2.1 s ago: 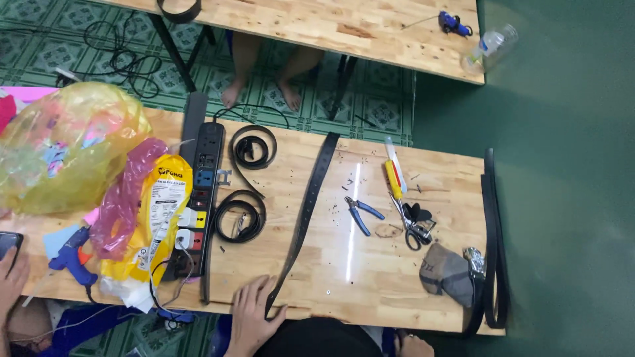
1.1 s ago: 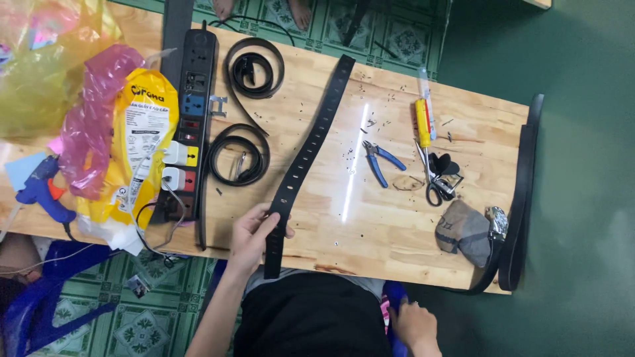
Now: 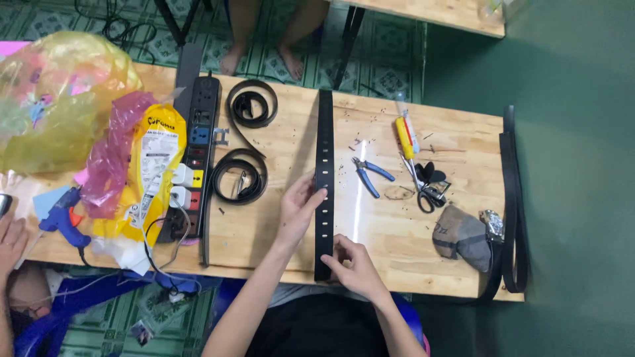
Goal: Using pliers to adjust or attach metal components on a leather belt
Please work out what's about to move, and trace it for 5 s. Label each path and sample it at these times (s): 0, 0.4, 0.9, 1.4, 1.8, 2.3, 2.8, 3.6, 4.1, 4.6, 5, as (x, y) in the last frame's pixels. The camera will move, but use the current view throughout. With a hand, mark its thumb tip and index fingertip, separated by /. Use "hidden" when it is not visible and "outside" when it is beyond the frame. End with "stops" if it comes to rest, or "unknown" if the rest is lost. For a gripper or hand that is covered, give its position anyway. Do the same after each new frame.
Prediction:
black perforated leather belt: (324, 159) (324, 167) (319, 163) (319, 159) (316, 163) (314, 159) (331, 134) (329, 132) (329, 129) (321, 128) (323, 131)
left hand: (327, 195)/(318, 170) (320, 221)/(320, 212) (315, 227)/(316, 229) (314, 226)/(318, 228) (311, 225)/(314, 225) (306, 213)/(313, 214) (318, 156)/(324, 158) (332, 163)/(328, 149) (345, 189)/(346, 159) (339, 174)/(336, 154) (346, 179)/(340, 168)
right hand: (322, 257)/(328, 258) (322, 263)/(326, 262) (318, 262)/(317, 256) (317, 262)/(318, 255) (308, 278)/(312, 255) (311, 278)/(309, 246) (330, 197)/(333, 192) (330, 195)/(336, 199) (345, 187)/(345, 192) (341, 183)/(359, 159) (340, 184)/(345, 165)

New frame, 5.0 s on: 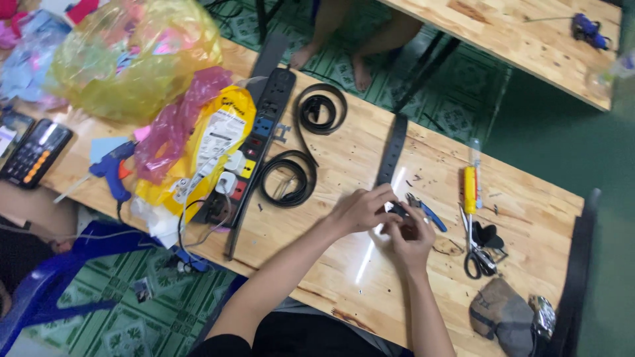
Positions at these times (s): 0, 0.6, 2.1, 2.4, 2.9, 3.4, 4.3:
black perforated leather belt: (391, 159) (393, 156) (390, 131) (391, 130) (394, 140) (402, 146) (414, 165)
left hand: (402, 219)/(397, 204) (403, 218)/(403, 196) (410, 165)/(391, 166) (410, 168)/(389, 167) (404, 187)/(390, 182) (395, 190)/(388, 189) (416, 225)/(422, 216)
right hand: (390, 220)/(402, 202) (396, 217)/(405, 202) (400, 188)/(407, 164) (377, 228)/(374, 207) (379, 222)/(375, 217) (389, 220)/(389, 213) (413, 219)/(423, 203)

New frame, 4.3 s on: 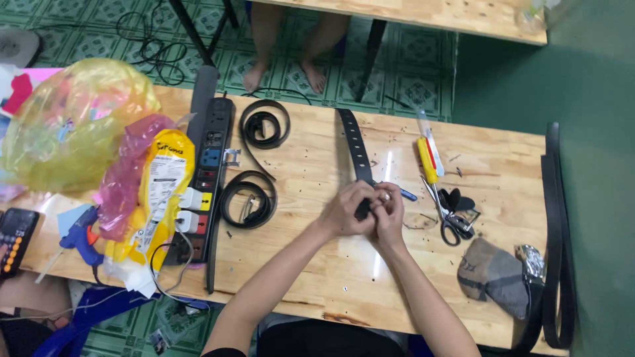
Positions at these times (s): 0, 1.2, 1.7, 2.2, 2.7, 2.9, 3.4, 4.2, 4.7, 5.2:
black perforated leather belt: (358, 154) (351, 155) (342, 152) (342, 157) (342, 156) (342, 155) (345, 157) (353, 160) (340, 149) (336, 149)
blue-handled pliers: (407, 194) (407, 194) (407, 194) (407, 194) (407, 194) (407, 194) (407, 194) (407, 194) (385, 199) (389, 197)
left hand: (374, 211)/(374, 202) (361, 190)/(368, 187) (354, 190)/(359, 189) (349, 198)/(357, 192) (348, 199)/(356, 194) (348, 202)/(356, 195) (356, 210)/(356, 194) (358, 201)/(360, 170) (353, 192)/(340, 158) (348, 187)/(339, 167)
right hand: (376, 205)/(380, 187) (369, 199)/(368, 186) (369, 195)/(373, 181) (372, 195)/(369, 186) (370, 195)/(368, 187) (370, 195)/(369, 187) (372, 194)/(374, 184) (360, 201)/(366, 198) (380, 205)/(386, 196) (383, 199)/(387, 192)

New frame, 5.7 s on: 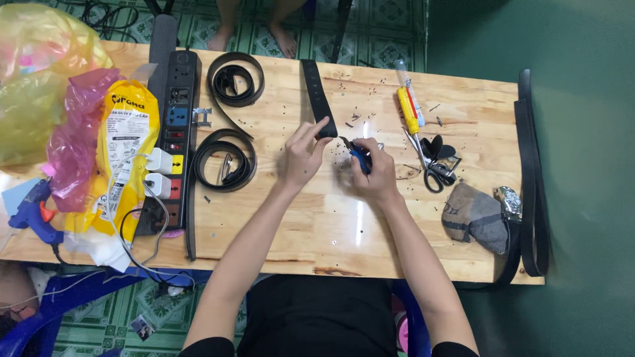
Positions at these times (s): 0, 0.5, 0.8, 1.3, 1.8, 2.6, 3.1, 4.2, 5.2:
black perforated leather belt: (317, 97) (321, 101) (326, 104) (328, 104) (339, 103) (327, 105) (320, 102) (363, 166) (314, 195)
blue-handled pliers: (358, 155) (363, 146) (364, 145) (364, 144) (371, 144) (366, 129) (354, 118) (385, 133) (349, 155)
left hand: (331, 136)/(328, 118) (338, 146)/(340, 130) (345, 155)/(347, 139) (350, 163)/(350, 149) (346, 152)/(352, 142) (337, 149)/(342, 140) (332, 145)/(327, 128) (336, 331)/(332, 324) (245, 279)/(246, 274)
right hand: (352, 156)/(353, 141) (352, 149)/(354, 130) (348, 150)/(353, 133) (347, 154)/(351, 139) (350, 151)/(361, 133) (349, 127)/(352, 110) (333, 127)/(339, 116) (359, 146)/(368, 133) (334, 167)/(336, 161)

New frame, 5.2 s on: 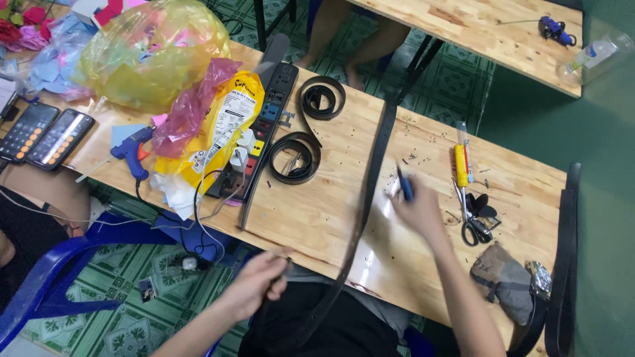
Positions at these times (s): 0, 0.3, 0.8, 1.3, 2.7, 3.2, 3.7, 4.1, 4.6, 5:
black perforated leather belt: (365, 208) (359, 201) (380, 200) (390, 186) (398, 194) (399, 195) (389, 193) (389, 192) (394, 193) (395, 195)
blue-handled pliers: (405, 184) (387, 118) (425, 95) (424, 160) (430, 189) (436, 188) (420, 190) stops
left hand: (284, 262)/(285, 259) (314, 226)/(317, 222) (396, 202)/(369, 176) (384, 157)/(377, 155) (404, 181)/(406, 166) (407, 186)/(406, 171) (399, 171)/(399, 157) (400, 171)/(400, 156) (400, 169)/(403, 158) (401, 178)/(404, 158)
right hand: (391, 190)/(393, 185) (374, 114)/(377, 123) (406, 88)/(413, 90) (398, 168)/(410, 160) (404, 189)/(421, 181) (409, 187)/(426, 180) (394, 193)/(408, 182) (395, 192)/(407, 181) (402, 189)/(413, 180) (403, 189)/(415, 180)

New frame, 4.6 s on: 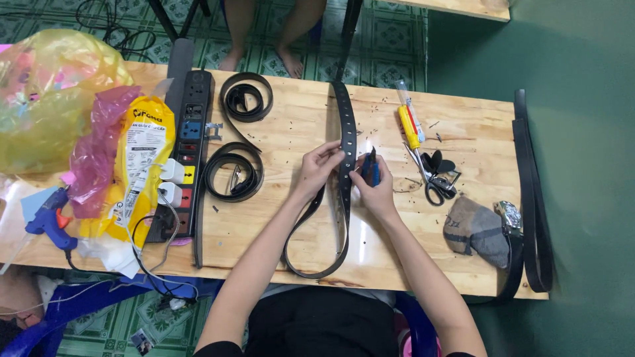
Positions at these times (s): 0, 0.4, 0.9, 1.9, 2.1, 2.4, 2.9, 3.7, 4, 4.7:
black perforated leather belt: (345, 178) (346, 181) (347, 173) (329, 178) (321, 181) (319, 187) stops
blue-handled pliers: (371, 167) (370, 172) (354, 181) (382, 166) (378, 160) (371, 162) (365, 168) (369, 173) (367, 174) (365, 176)
left hand: (343, 153)/(343, 140) (348, 161)/(344, 140) (352, 159)/(355, 148) (341, 155)/(346, 142) (333, 150)/(343, 144) (335, 151)/(342, 147) (334, 158)/(338, 157) (336, 153)/(338, 164) stops
right hand: (352, 172)/(360, 159) (352, 172)/(361, 160) (348, 177)/(349, 165) (365, 166)/(372, 154) (368, 162)/(365, 151) (380, 158)/(363, 150) (365, 163)/(351, 161) (351, 183)/(357, 173) (351, 186)/(355, 175) (348, 189)/(353, 178)

